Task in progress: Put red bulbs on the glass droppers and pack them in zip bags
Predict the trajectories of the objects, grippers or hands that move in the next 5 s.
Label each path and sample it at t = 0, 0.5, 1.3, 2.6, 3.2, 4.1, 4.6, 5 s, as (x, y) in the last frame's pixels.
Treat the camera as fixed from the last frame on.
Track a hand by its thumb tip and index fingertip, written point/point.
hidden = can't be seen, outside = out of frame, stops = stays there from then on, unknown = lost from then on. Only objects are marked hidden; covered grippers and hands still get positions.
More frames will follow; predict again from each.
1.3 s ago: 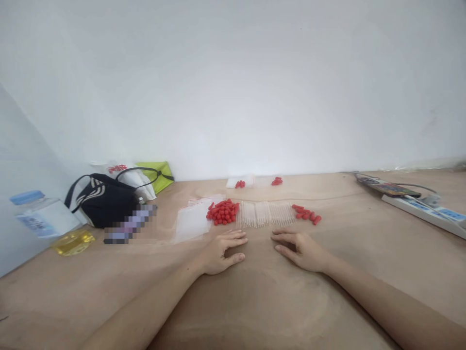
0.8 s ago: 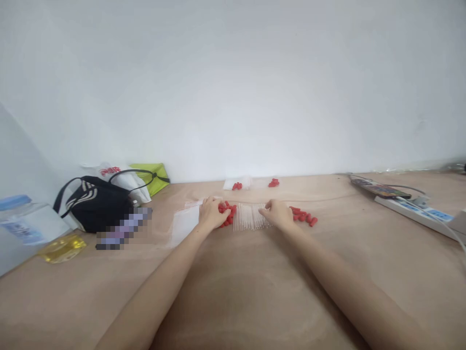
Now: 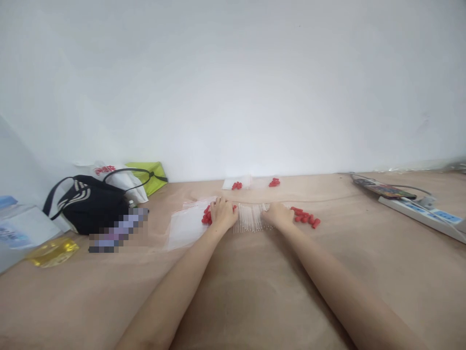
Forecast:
red rubber bulb: (234, 209) (245, 226) (250, 234) (251, 245) (289, 200) (288, 204) stops
glass dropper tube: hidden (269, 224) (262, 236) (264, 245) (293, 211) hidden hidden hidden
left hand: (235, 209)/(235, 212) (243, 223)/(246, 215) (254, 236)/(255, 234) (257, 246)/(261, 249) (243, 230)/(245, 223) (230, 208)/(227, 207) (232, 205)/(232, 208) (250, 226)/(250, 222)
right hand: (265, 212)/(269, 214) (272, 227)/(268, 225) (270, 241)/(262, 240) (267, 245)/(263, 251) (292, 207)/(292, 204) (264, 213)/(268, 216) (265, 214)/(266, 216) (278, 218)/(273, 215)

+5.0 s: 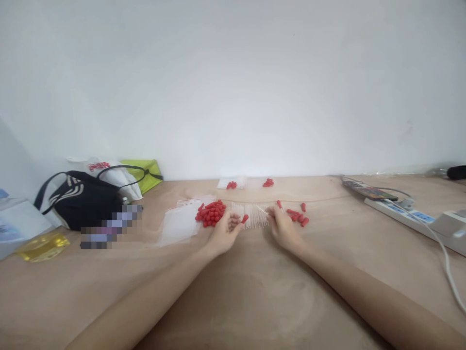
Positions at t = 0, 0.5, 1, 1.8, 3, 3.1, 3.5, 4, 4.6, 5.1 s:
red rubber bulb: (245, 219) (244, 232) (245, 229) (247, 242) (285, 200) (283, 201) (282, 206) stops
glass dropper tube: (264, 211) (261, 230) (260, 230) (261, 242) (290, 209) (288, 213) (286, 218) stops
red rubber bulb: (303, 207) (303, 207) (303, 207) (303, 207) hidden hidden hidden (304, 205) (282, 222) (277, 223)
left hand: (242, 224)/(241, 220) (249, 237)/(246, 234) (252, 237)/(252, 230) (252, 245)/(255, 246) (239, 232)/(240, 219) (239, 233)/(240, 220) (241, 233)/(240, 222) (239, 229)/(237, 222) (233, 208)/(227, 210) (233, 207)/(230, 209)
right hand: (269, 217)/(264, 214) (269, 233)/(263, 235) (266, 238)/(259, 238) (268, 242)/(263, 246) (288, 206)/(287, 210) (285, 207)/(286, 210) (296, 205)/(295, 208) (303, 204)/(306, 203) (281, 227)/(276, 224) (276, 227)/(269, 223)

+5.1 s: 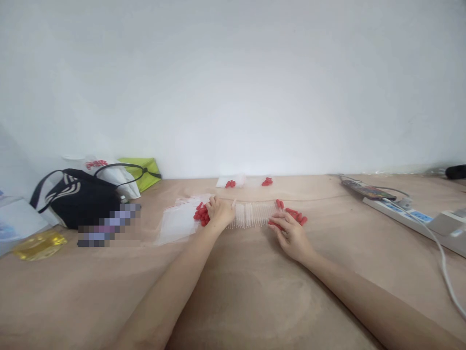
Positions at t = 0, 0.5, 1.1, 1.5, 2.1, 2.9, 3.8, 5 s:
red rubber bulb: (275, 223) (266, 231) (265, 235) (265, 238) (266, 241) (272, 235) (282, 215) (282, 202)
glass dropper tube: (234, 204) (250, 230) (250, 233) (251, 237) (252, 240) (255, 236) (266, 225) (278, 216)
left hand: (232, 206)/(228, 208) (240, 232)/(246, 231) (243, 234)/(249, 234) (244, 236)/(252, 238) (248, 239)/(254, 243) (247, 238)/(247, 239) (255, 243)/(257, 232) (235, 219)/(232, 217)
right hand: (274, 226)/(268, 222) (268, 233)/(261, 233) (262, 239)/(257, 238) (261, 241)/(259, 243) (260, 245)/(260, 244) (267, 240)/(267, 239) (273, 216)/(275, 220) (287, 209)/(291, 217)

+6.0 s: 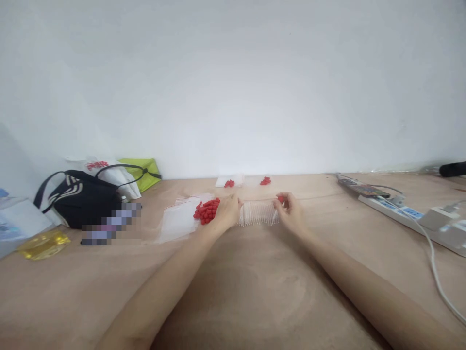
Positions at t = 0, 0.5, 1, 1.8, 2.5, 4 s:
red rubber bulb: (282, 199) (264, 234) (261, 230) (262, 238) (265, 231) (281, 200)
glass dropper tube: (238, 202) (247, 230) (248, 231) (250, 238) (250, 233) (270, 223)
left hand: (239, 205)/(239, 206) (241, 230)/(243, 233) (242, 232)/(244, 236) (243, 236)/(243, 247) (245, 232)/(246, 235) (250, 241)/(251, 234)
right hand: (277, 201)/(277, 198) (260, 236)/(254, 231) (259, 234)/(255, 233) (260, 239)/(255, 242) (260, 237)/(259, 237) (276, 201)/(275, 196)

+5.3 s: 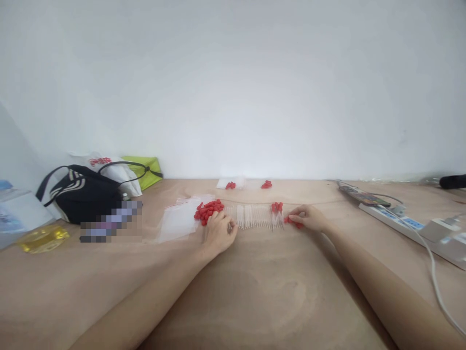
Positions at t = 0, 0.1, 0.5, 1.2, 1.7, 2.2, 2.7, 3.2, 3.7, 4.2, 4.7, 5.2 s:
red rubber bulb: (288, 219) (288, 220) (288, 219) (303, 201) (270, 235) (267, 236) (268, 239) (269, 243) (265, 245) (306, 214) (302, 221) (302, 224)
glass dropper tube: hidden hidden hidden (242, 202) (251, 234) (254, 235) (255, 239) (256, 241) (253, 245) (295, 207) (293, 213) (293, 214)
left hand: (235, 226)/(234, 229) (235, 220)/(232, 221) (242, 213)/(235, 213) (240, 209)/(239, 211) (242, 234)/(246, 237) (242, 237)/(250, 238) (241, 239)/(253, 239) (245, 243)/(254, 243) (248, 245)/(255, 247) (240, 233)/(239, 214) (239, 235)/(239, 218) (237, 223)/(236, 221)
right hand: (290, 217)/(291, 219) (289, 220)/(288, 220) (289, 221)/(287, 218) (297, 200)/(299, 201) (269, 239)/(268, 234) (266, 240)/(262, 240) (265, 242)/(263, 244) (264, 246)/(260, 247) (259, 247)/(258, 248) (293, 213)/(293, 213) (299, 215)/(303, 219) (311, 249)/(317, 246)

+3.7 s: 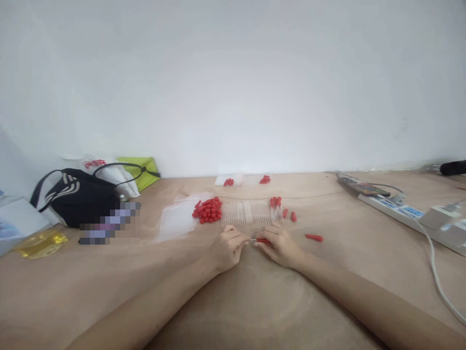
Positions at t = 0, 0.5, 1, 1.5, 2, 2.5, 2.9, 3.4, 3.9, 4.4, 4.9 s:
red rubber bulb: (263, 241) (303, 208) (300, 215) (300, 218) (300, 218) (300, 218) (300, 218) (300, 218) (300, 218) (300, 218) hidden
glass dropper tube: (250, 241) (291, 201) (291, 207) (291, 208) (291, 208) (291, 208) (291, 208) (291, 208) (291, 208) (291, 208) hidden
red rubber bulb: (314, 237) (314, 237) (314, 237) (311, 231) (289, 218) (277, 222) (263, 230) (264, 231) (266, 242) (262, 241) (298, 208)
glass dropper tube: hidden hidden hidden hidden hidden (239, 213) (251, 229) (252, 232) (253, 240) (251, 240) (290, 204)
left hand: (247, 242)/(254, 243) (238, 230)/(236, 211) (237, 232)/(237, 215) (235, 220)/(235, 217) (239, 209)/(232, 207) (238, 214)/(239, 215) (243, 230)/(250, 230) (243, 232)/(251, 233) (242, 239)/(252, 242) (246, 240)/(252, 244) (237, 224)/(237, 213)
right hand: (257, 243)/(257, 244) (291, 208)/(290, 208) (297, 209)/(301, 213) (310, 242)/(315, 239) (283, 221)/(288, 223) (274, 225)/(273, 227) (260, 233)/(259, 236) (262, 235)/(262, 238) (261, 244)/(261, 245) (257, 244)/(257, 246) (293, 208)/(289, 206)

